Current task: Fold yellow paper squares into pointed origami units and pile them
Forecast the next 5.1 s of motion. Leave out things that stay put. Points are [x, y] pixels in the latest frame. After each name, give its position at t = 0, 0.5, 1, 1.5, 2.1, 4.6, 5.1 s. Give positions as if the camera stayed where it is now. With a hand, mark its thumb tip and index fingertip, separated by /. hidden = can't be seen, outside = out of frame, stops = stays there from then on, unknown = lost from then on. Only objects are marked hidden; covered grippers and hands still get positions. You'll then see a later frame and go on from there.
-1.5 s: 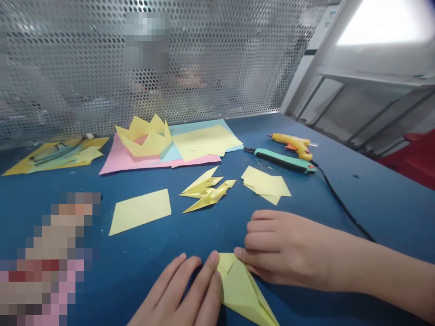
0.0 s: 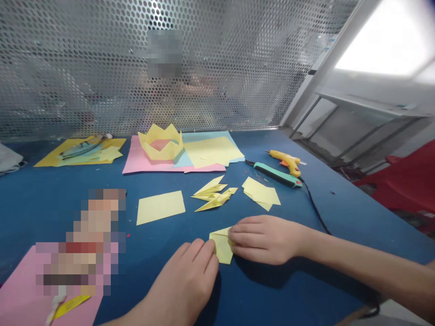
partly folded yellow paper: [224, 244] [223, 236] [222, 231] [220, 230] [218, 230] [220, 227] [222, 229]
left hand: [218, 270]/[216, 257] [214, 258]/[216, 249] [210, 257]/[216, 245] [208, 250]/[214, 238] [213, 262]/[217, 246] unknown
right hand: [239, 262]/[229, 255] [233, 250]/[225, 243] [230, 247]/[224, 247] [226, 243]/[224, 247] [223, 235]/[224, 243] [229, 233]/[232, 242] [235, 228]/[221, 221]

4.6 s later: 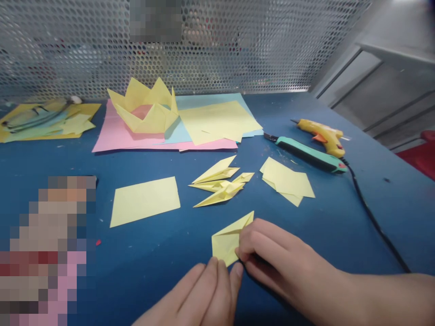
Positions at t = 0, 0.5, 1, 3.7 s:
partly folded yellow paper: [230, 240] [234, 246] [242, 255] [254, 260]
right hand: [245, 252]/[251, 271] [255, 246]/[234, 237] [246, 259]/[238, 235] [251, 244]/[240, 246]

